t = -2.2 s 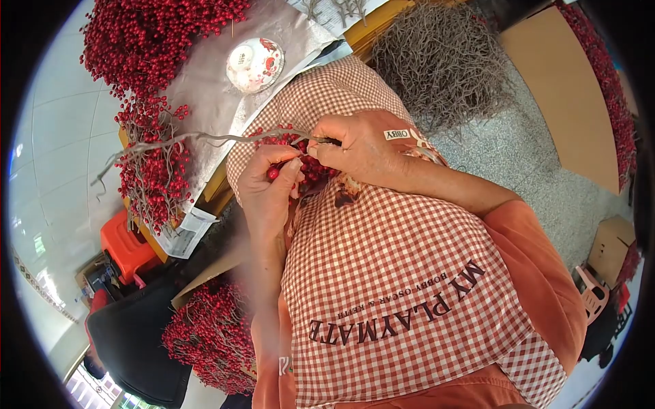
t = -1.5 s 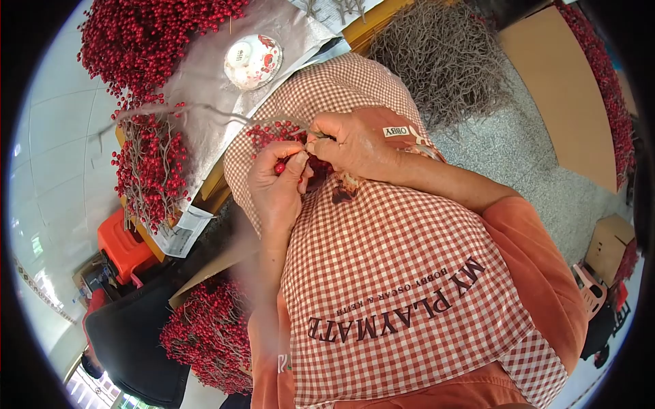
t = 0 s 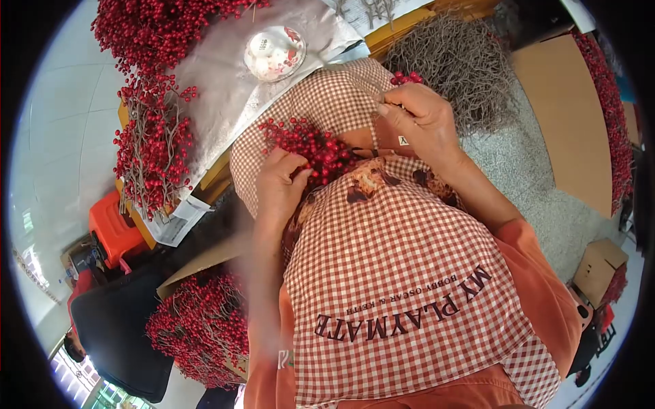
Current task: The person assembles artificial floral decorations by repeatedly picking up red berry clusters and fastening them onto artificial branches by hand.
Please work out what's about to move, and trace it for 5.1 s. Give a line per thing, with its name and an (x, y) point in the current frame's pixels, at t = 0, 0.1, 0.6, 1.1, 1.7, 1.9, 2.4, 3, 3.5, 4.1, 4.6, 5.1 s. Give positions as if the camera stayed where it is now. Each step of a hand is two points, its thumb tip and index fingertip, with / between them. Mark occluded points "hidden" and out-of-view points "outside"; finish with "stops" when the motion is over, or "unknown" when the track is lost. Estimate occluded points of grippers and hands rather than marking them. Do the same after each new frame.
grey-brown artificial branch: hidden (342, 80) (269, 142) (278, 125) (320, 60) (334, 42) (338, 45) (276, 107) (279, 117) (285, 118) (291, 117) (336, 113)
small red berry cluster: hidden hidden (301, 168) (318, 156) (295, 151) (237, 101) (230, 52) (276, 154) (287, 157) (300, 160) (322, 152) (345, 143)
left hand: (309, 176)/(305, 163) (301, 174)/(299, 165) (291, 153)/(287, 149) (326, 165)/(324, 123) (315, 145)/(309, 135) (248, 90)/(248, 89) (241, 51)/(242, 50) (296, 144)/(292, 136) (307, 145)/(302, 139) (316, 143)/(313, 140) (288, 131)/(285, 112) (349, 125)/(347, 123)
right hand: (384, 111)/(388, 103) (382, 116)/(385, 108) (337, 165)/(335, 151) (342, 157)/(347, 149) (334, 138)/(344, 134) (357, 102)/(361, 95) (378, 103)/(378, 90) (333, 142)/(331, 135) (334, 147)/(331, 138) (332, 146)/(336, 140) (336, 140)/(339, 136) (345, 127)/(348, 106)

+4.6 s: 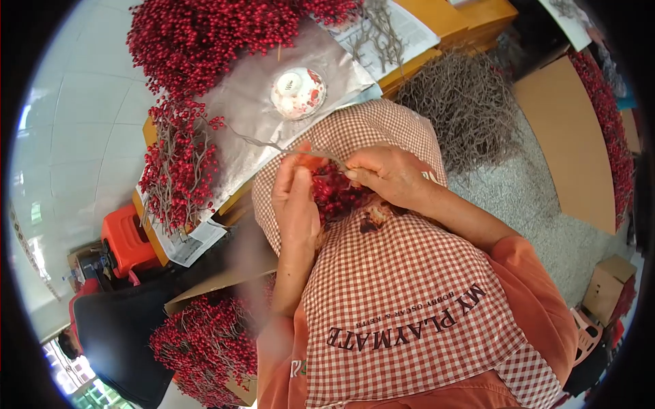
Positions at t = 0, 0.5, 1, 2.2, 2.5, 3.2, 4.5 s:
grey-brown artificial branch: (312, 154) (350, 153) (391, 142) (335, 191) (338, 186) (327, 182) (374, 104)
small red berry cluster: (338, 185) (357, 178) (377, 171) hidden hidden hidden hidden
small red berry cluster: hidden hidden hidden (315, 212) (302, 209) (316, 189) (263, 102)
left hand: (309, 166)/(307, 149) (361, 163)/(359, 161) (291, 174)/(287, 168) (306, 194)/(306, 195) (286, 199)/(287, 197) (304, 187)/(294, 172) (274, 107)/(264, 92)
right hand: (350, 176)/(352, 172) (357, 165)/(360, 147) (391, 144)/(397, 146) (339, 192)/(340, 181) (355, 188)/(357, 180) (331, 189)/(331, 179) (377, 124)/(371, 123)

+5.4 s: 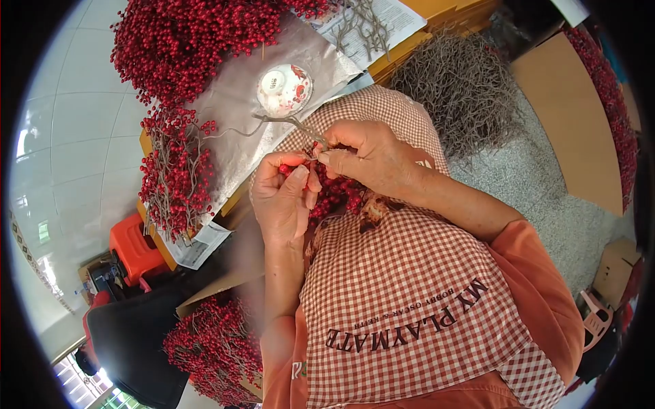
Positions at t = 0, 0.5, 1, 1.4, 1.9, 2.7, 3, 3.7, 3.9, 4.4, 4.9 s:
grey-brown artificial branch: (322, 141) (318, 150) (342, 88) (362, 134) (326, 188) (330, 197) (329, 200) (329, 165) (338, 187) (332, 197) (342, 198)
small red berry cluster: (290, 170) (297, 175) (313, 132) hidden hidden hidden hidden hidden hidden hidden hidden
small red berry cluster: hidden hidden hidden hidden hidden (306, 203) (294, 202) (280, 222) (275, 206) (293, 203) (249, 110)
left hand: (304, 167)/(298, 161) (310, 163)/(303, 160) (261, 167)/(248, 138) (295, 171)/(291, 171) (297, 195)/(292, 195) (298, 196)/(292, 194) (282, 189)/(283, 186) (260, 208)/(265, 207) (264, 209)/(259, 210) (283, 188)/(277, 189) (252, 110)/(254, 105)
right hand: (326, 160)/(324, 155) (323, 158)/(328, 149) (340, 98)/(334, 85) (366, 134)/(358, 126) (328, 192)/(327, 189) (331, 202)/(333, 199) (334, 207)/(330, 203) (332, 169)/(328, 167) (341, 187)/(335, 187) (333, 197)/(331, 193) (346, 203)/(342, 201)

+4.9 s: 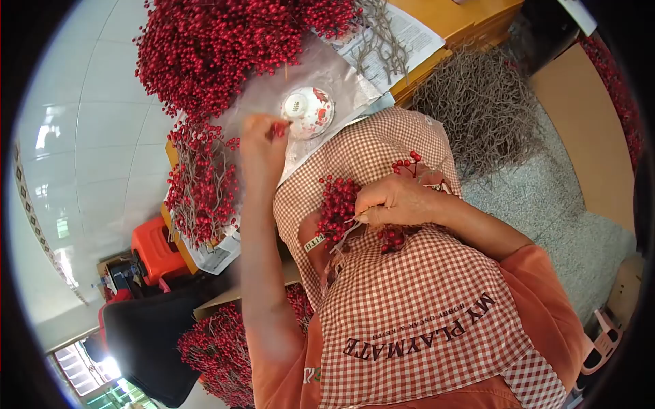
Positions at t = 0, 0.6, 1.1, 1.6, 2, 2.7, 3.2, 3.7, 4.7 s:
grey-brown artificial branch: (363, 217) (368, 201) (362, 205) (364, 206) (367, 207) (367, 206) (366, 207) (347, 161) (204, 180)
small red berry cluster: (278, 130) (269, 145) (310, 206) (315, 212) (316, 210) (316, 211) (318, 209) hidden hidden
left hand: (281, 130)/(283, 126) (284, 141)/(280, 140) (321, 199)/(318, 193) (328, 206)/(324, 200) (330, 202)/(325, 198) (333, 202)/(328, 198) (333, 199)/(332, 190) (350, 177)/(326, 158) (176, 190)/(177, 193)
right hand: (368, 222)/(364, 220) (367, 201)/(361, 197) (353, 200)/(351, 193) (352, 200)/(346, 195) (353, 198)/(350, 195) (354, 200)/(364, 199) (351, 195)/(351, 195) (318, 82)/(308, 89) (411, 87)/(410, 83)

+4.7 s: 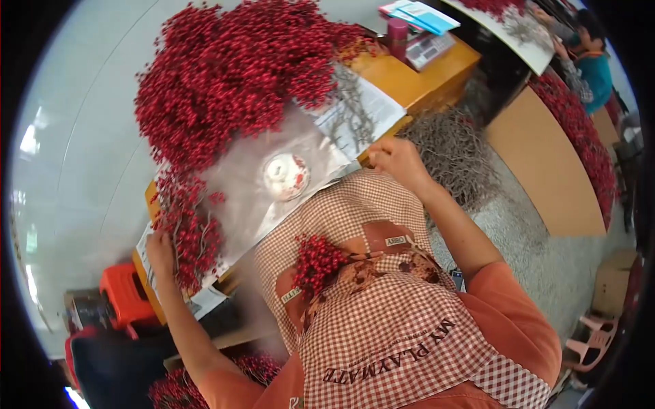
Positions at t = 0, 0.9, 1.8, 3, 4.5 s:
grey-brown artificial branch: hidden (399, 90) (306, 249) (288, 287) (288, 286)
left hand: (163, 234)/(163, 237) (247, 219)/(246, 218) (283, 255)/(287, 253) (291, 296)/(284, 285) (293, 287)/(295, 279)
right hand: (372, 156)/(371, 152) (414, 110)/(416, 104) (342, 249)/(328, 233) (310, 273)/(306, 269) (315, 276)/(315, 271)

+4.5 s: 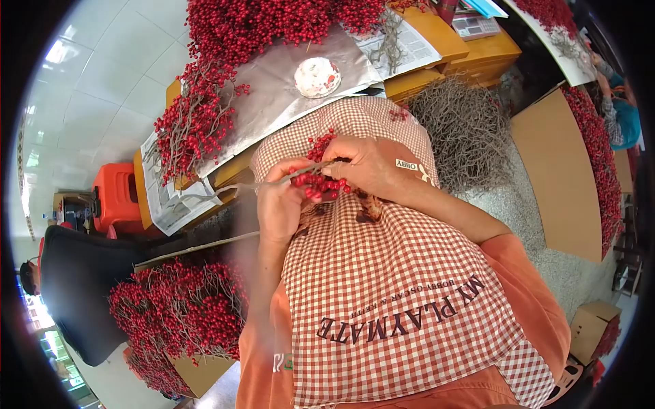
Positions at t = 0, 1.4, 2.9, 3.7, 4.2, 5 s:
grey-brown artificial branch: (292, 176) (379, 38) (346, 65) (309, 117) (313, 123) (317, 131)
small red berry cluster: (312, 184) (301, 60) (289, 96) (318, 161) stops
left hand: (298, 178)/(303, 168) (299, 62)/(301, 62) (296, 90)/(296, 81) (325, 150)/(324, 145) stops
right hand: (326, 171)/(328, 165) (411, 109)/(400, 110) (376, 125)/(372, 122) (343, 146)/(338, 153) (344, 147)/(342, 156) (347, 149)/(350, 155)

